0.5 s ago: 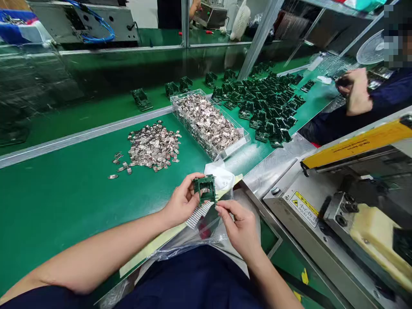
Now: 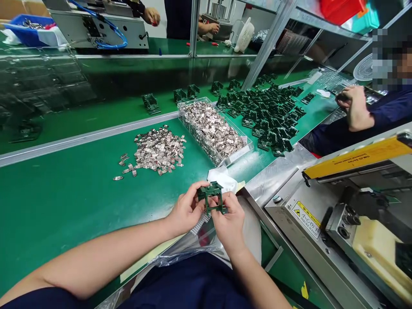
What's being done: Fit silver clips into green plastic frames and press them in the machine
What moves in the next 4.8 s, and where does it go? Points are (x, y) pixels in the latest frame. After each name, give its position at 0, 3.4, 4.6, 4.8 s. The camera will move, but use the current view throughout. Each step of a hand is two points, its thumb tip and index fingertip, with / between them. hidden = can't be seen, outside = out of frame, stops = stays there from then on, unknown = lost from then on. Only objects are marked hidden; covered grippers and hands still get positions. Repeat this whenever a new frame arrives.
green plastic frame: hidden (114, 99) (129, 102) (129, 102)
green plastic frame: hidden (43, 121) (22, 126) (74, 141)
left hand: (206, 200)/(209, 185) (125, 109)/(109, 102) (57, 127)/(32, 127) (97, 148)/(82, 145)
right hand: (212, 199)/(211, 205) (198, 163)/(191, 161) (185, 146)/(186, 146) (186, 150)/(187, 148)

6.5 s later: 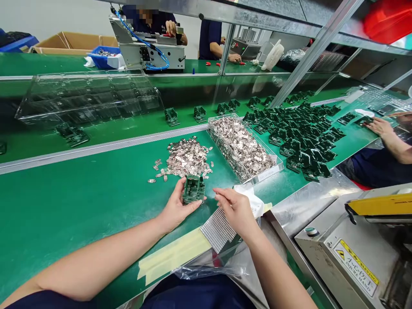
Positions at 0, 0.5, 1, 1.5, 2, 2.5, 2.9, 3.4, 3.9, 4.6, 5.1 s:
green plastic frame: (194, 189) (200, 199) (204, 202) (205, 205) (203, 206) (204, 211) (205, 214) (210, 225) (231, 208) (232, 205) (235, 209)
small silver clip: (214, 194) (204, 207) (207, 207) (207, 210) hidden hidden hidden hidden hidden hidden hidden
left hand: (203, 202)/(192, 182) (207, 206)/(200, 184) (206, 207)/(203, 187) (202, 203)/(203, 188) (201, 205)/(202, 190) (202, 207)/(203, 193) (203, 212)/(204, 195) (214, 226)/(212, 205) (236, 212)/(228, 192) (237, 209)/(228, 190) (233, 211)/(231, 193)
right hand: (218, 195)/(212, 193) (213, 203)/(215, 199) (207, 204)/(218, 199) (208, 207)/(216, 204) (206, 208)/(215, 204) (207, 212)/(215, 212) (208, 215)/(215, 219) (214, 231)/(225, 235) (244, 240)/(239, 244) (224, 243)/(221, 254) (245, 221)/(240, 220)

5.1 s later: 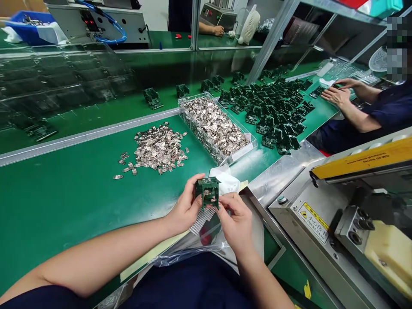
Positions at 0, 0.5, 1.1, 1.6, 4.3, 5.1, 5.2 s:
green plastic frame: (208, 191) (210, 193) (209, 193) outside hidden hidden hidden
green plastic frame: (37, 129) (37, 129) (37, 129) (37, 129) (37, 129) (21, 121) (32, 134)
left hand: (204, 194)/(204, 176) (204, 195)/(204, 178) (204, 197)/(203, 179) (343, 270)/(353, 235) (119, 116)/(103, 109) (68, 130)/(33, 126) (78, 141)/(49, 139)
right hand: (217, 201)/(212, 201) (211, 192)/(208, 199) (213, 195)/(217, 194) outside (207, 171)/(202, 164) (188, 156)/(187, 158) (188, 156)/(188, 158)

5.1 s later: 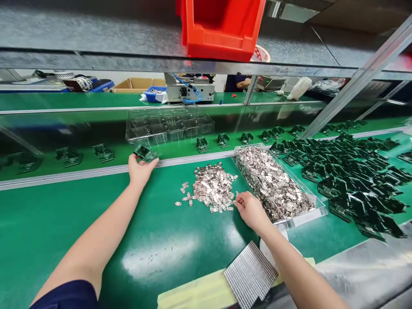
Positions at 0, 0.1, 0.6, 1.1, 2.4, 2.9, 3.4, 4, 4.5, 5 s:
green plastic frame: (145, 154) (150, 164) (242, 226) (254, 257) (255, 263) (254, 269) (264, 281) (269, 263) (267, 253) (270, 261)
small silver clip: (236, 197) (236, 196) (258, 238) (252, 261) hidden hidden hidden hidden hidden hidden
left hand: (158, 159)/(142, 154) (163, 169)/(148, 164) (247, 248)/(232, 217) (249, 274)/(247, 239) (244, 263)/(242, 243) (244, 263)/(243, 246) (253, 273)/(250, 252) (259, 259)/(263, 242) (264, 251)/(255, 232) (262, 261)/(258, 241)
right hand: (236, 202)/(235, 203) (236, 202)/(237, 204) (264, 246)/(259, 239) (254, 262)/(262, 247) (255, 263)/(259, 257) (251, 268)/(261, 263) (281, 299)/(279, 299) (259, 301)/(250, 308) (258, 301)/outside (278, 274)/(273, 271)

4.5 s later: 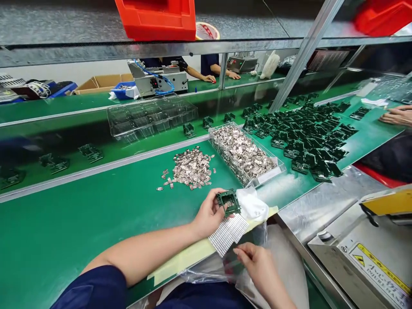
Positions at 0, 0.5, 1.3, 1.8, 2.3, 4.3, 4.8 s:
green plastic frame: hidden hidden hidden hidden hidden (190, 126) (177, 130)
green plastic frame: (229, 203) (231, 209) (236, 215) (267, 246) hidden hidden hidden
left hand: (230, 204)/(226, 193) (229, 212)/(228, 199) (231, 218)/(233, 205) (259, 242)/(264, 226) unknown
right hand: (235, 245)/(235, 258) (241, 218)/(237, 216) (234, 212)/(243, 218) (266, 264)/(280, 226) unknown

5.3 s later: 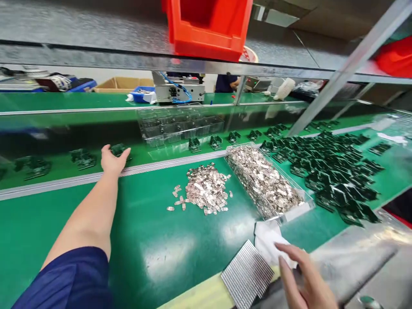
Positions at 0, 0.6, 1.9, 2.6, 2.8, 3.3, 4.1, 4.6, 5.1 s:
green plastic frame: (119, 152) (136, 236) (213, 236) (216, 244) (216, 247) (220, 253) (220, 258) (221, 262) (228, 276)
small silver clip: hidden hidden (242, 252) (230, 262) (227, 261) (227, 262) hidden hidden hidden
left hand: (130, 151)/(109, 146) (147, 244)/(128, 210) (221, 256)/(209, 225) (223, 268)/(212, 232) (222, 268)/(213, 235) (221, 270)/(219, 242) (219, 265)/(219, 244) (222, 271)/(220, 248) (232, 285)/(227, 259)

